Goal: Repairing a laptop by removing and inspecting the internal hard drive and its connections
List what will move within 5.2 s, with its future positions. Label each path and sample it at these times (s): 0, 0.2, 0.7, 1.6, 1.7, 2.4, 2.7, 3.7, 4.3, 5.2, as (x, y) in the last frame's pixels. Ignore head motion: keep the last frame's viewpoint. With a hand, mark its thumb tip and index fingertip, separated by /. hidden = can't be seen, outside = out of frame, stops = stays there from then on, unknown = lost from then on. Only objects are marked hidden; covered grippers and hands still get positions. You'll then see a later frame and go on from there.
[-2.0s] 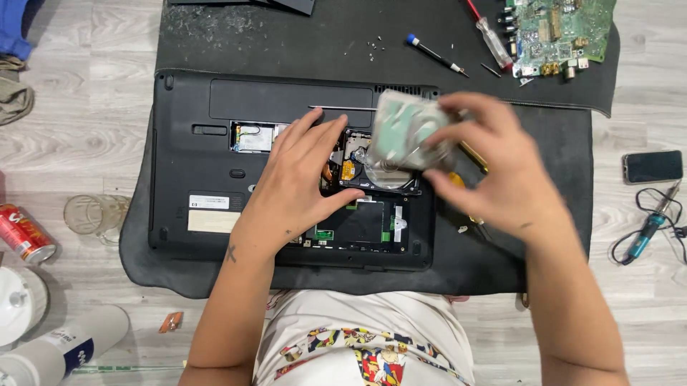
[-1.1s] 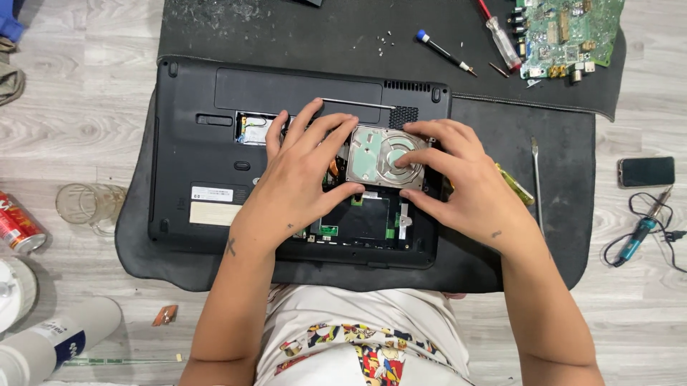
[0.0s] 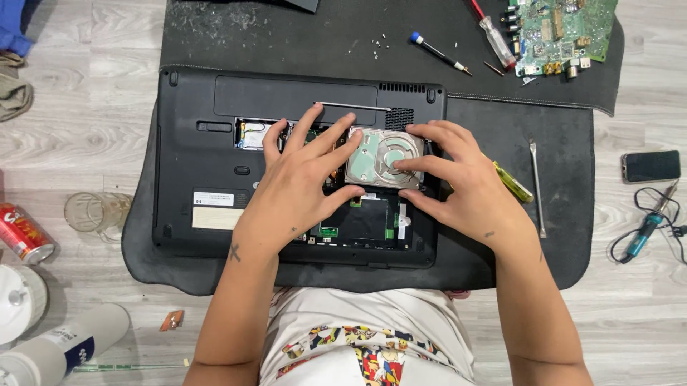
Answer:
silver hard drive cover with green patches: (384, 159) (385, 157) (386, 182) (395, 196) (395, 197) (395, 187) (403, 187) (413, 197) (417, 209) (414, 174)
black hard drive body with platter: (383, 164) (383, 163) (386, 184) (395, 191) (395, 192) (395, 183) (403, 184) (417, 188) (419, 202) hidden
left hand: (358, 193)/(360, 135) (362, 190)/(360, 133) (359, 171)/(366, 142) (368, 183)/(375, 166) (369, 184)/(376, 165) (387, 191)/(387, 175) (389, 194)/(389, 162) (388, 203)/(396, 177) (393, 207)/(403, 190) (391, 205)/(412, 156)
right hand: (406, 195)/(398, 167) (406, 196)/(396, 166) (406, 208)/(403, 193) (424, 191)/(427, 173) (423, 189)/(426, 174) (425, 180)/(429, 169) (433, 183)/(437, 171) (440, 198)/(448, 181) (435, 212)/(441, 198) (444, 171)/(445, 158)

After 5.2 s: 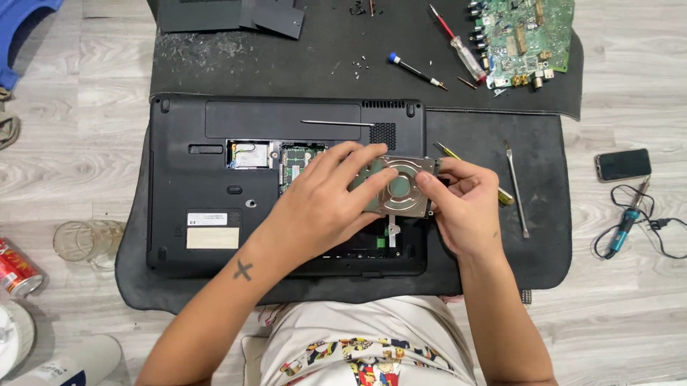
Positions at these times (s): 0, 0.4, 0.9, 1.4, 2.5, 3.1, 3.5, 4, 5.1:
silver hard drive cover with green patches: (395, 186) (380, 169) (374, 166) (372, 166) (374, 158) (372, 169) (377, 167) stops
left hand: (376, 215)/(391, 168) (368, 202)/(378, 154) (370, 198)/(375, 150) (367, 178)/(365, 133) (364, 190)/(368, 193) (341, 161)/(346, 152) (359, 191)/(367, 145) (356, 201)/(364, 136) (370, 199)/(371, 139)
right hand: (424, 181)/(424, 169) (448, 133)/(438, 114) (441, 55)/(441, 49) (408, 120)/(407, 114) (378, 192)/(387, 187) (413, 149)/(415, 140) (452, 166)/(453, 159) (441, 176)/(443, 168) (426, 167)/(427, 158)

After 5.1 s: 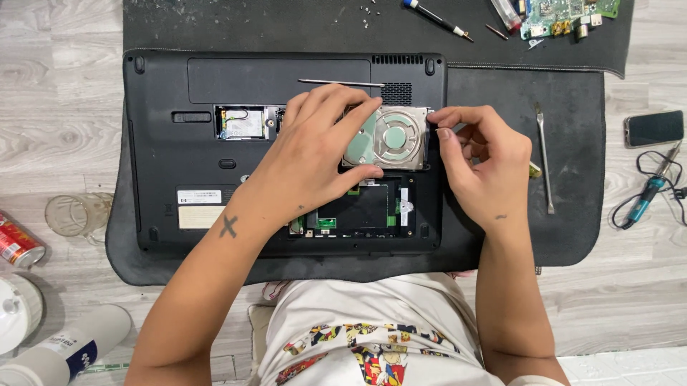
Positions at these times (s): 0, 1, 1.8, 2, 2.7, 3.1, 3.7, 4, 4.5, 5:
silver hard drive cover with green patches: (385, 137) (384, 137) (388, 135) (368, 107) (291, 77) (285, 87) stops
black hard drive body with platter: hidden hidden hidden (375, 143) (375, 143) (353, 136) (350, 139) (370, 143) (391, 145) (410, 162)
screwdriver with chunky orange-yellow handle: (465, 182) (465, 182) (465, 182) (465, 182) (465, 182) (465, 182) (465, 182) (465, 182) (472, 176) (540, 157)
left hand: (375, 174)/(378, 102) (373, 173)/(379, 106) (377, 174)/(385, 101) (364, 153)/(358, 69) (293, 110)/(273, 56) (344, 157)/(334, 94) (354, 177)/(349, 104) (350, 173)/(357, 104) (354, 178)/(371, 109) (358, 187)/(398, 115)
right hand: (442, 137)/(443, 126) (463, 128)/(467, 123) (476, 124)/(478, 119) (478, 120)/(481, 112) (398, 134)/(398, 125) (375, 125)/(371, 118) (375, 125)/(365, 118) (446, 122)/(432, 106) (475, 201)/(486, 168) (520, 177)/(530, 155)

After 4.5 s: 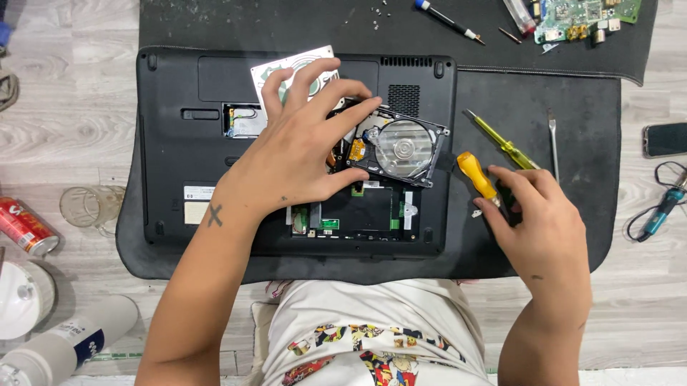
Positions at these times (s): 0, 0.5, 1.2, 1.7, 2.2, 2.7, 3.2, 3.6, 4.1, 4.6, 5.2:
black hard drive body with platter: (395, 146) (414, 164) (395, 166) (399, 165) (397, 165) (396, 169) (399, 174) (401, 178) (403, 188) (399, 184) (387, 175)
screwdriver with chunky orange-yellow handle: (479, 179) (545, 162) (439, 117) (439, 117) (439, 115) (437, 125) (422, 125) (425, 125) (429, 139) (421, 144) (418, 124)
left hand: (358, 177)/(377, 108) (362, 187)/(404, 115) (390, 140)/(393, 137) (385, 133)/(385, 131) (386, 134)/(386, 132) (442, 161)/(445, 92) (438, 145)/(432, 109) (424, 141)/(441, 112) (435, 163)/(438, 130) (443, 166)/(436, 146) (421, 150)/(424, 108)
right hand: (481, 204)/(494, 171) (529, 182)/(540, 159) (418, 141)/(433, 110) (417, 139)/(431, 112) (416, 139)/(433, 109) (399, 144)/(438, 112) (431, 143)/(433, 122) (426, 141)/(437, 120) (416, 146)/(444, 135) (423, 144)/(445, 126) (414, 141)/(412, 116)

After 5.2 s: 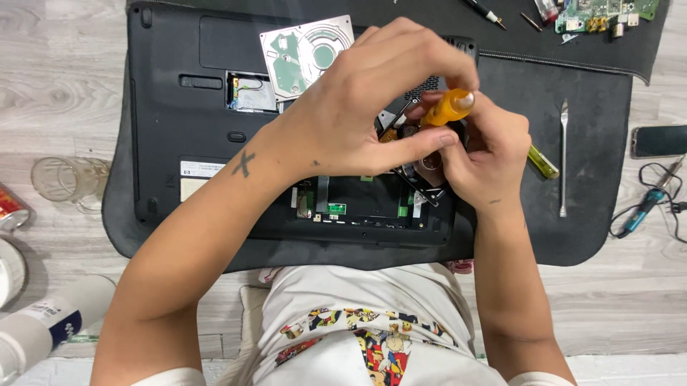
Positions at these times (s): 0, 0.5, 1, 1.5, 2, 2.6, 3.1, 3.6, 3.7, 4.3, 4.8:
black hard drive body with platter: (420, 161) (426, 160) (432, 156) (448, 161) (452, 162) (445, 163) (437, 165) stops
screwdriver with chunky orange-yellow handle: (448, 108) (447, 112) (476, 91) (500, 86) (492, 84) (489, 86) stops
left hand: (450, 136)/(464, 90) (439, 139)/(475, 99) (398, 131)/(385, 122) (385, 150)/(377, 145) (389, 150)/(402, 123) (393, 149)/(405, 117) (400, 147)/(410, 102) (401, 148)/(404, 107) (401, 148)/(402, 109) (401, 150)/(400, 113) (392, 151)/(401, 112)
right hand: (433, 127)/(434, 100) (426, 129)/(440, 108) (453, 115)/(455, 88) (467, 104)/(471, 82) (459, 106)/(465, 81) (457, 107)/(463, 80) (460, 108)/(460, 80) stops

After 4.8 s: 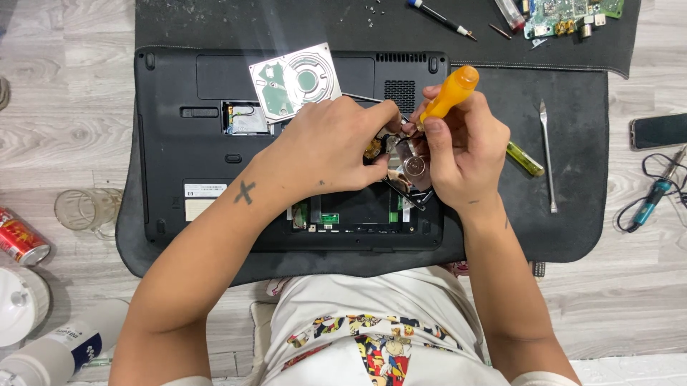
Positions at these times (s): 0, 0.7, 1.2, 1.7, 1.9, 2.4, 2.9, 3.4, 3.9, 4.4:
silver hard drive cover with green patches: (295, 81) (295, 81) (295, 81) (295, 81) (307, 75) (319, 72) (412, 153) (421, 157) (405, 149) (404, 150)
black hard drive body with platter: (405, 162) (404, 162) (405, 160) (406, 164) (413, 181) (413, 181) (413, 181) (389, 176) (399, 169) (401, 169)
screwdriver with chunky orange-yellow handle: (448, 95) (445, 95) (443, 95) (454, 88) (539, 48) (476, 81) stops
left hand: (378, 160)/(384, 124) (392, 159)/(385, 125) (378, 159)/(385, 121) (379, 147)/(386, 105) (317, 130)/(329, 36) (302, 115)/(326, 27) (376, 173)/(441, 116) (354, 173)/(431, 81) (362, 178)/(427, 77) (360, 169)/(418, 92)
right hand: (428, 115)/(425, 93) (426, 118)/(421, 94) (425, 115)/(422, 93) (439, 108)/(431, 86) (521, 67)/(508, 45) (478, 96)/(489, 59) (427, 192)/(435, 155) (425, 203)/(442, 167) (417, 192)/(421, 153) (416, 192)/(421, 153)

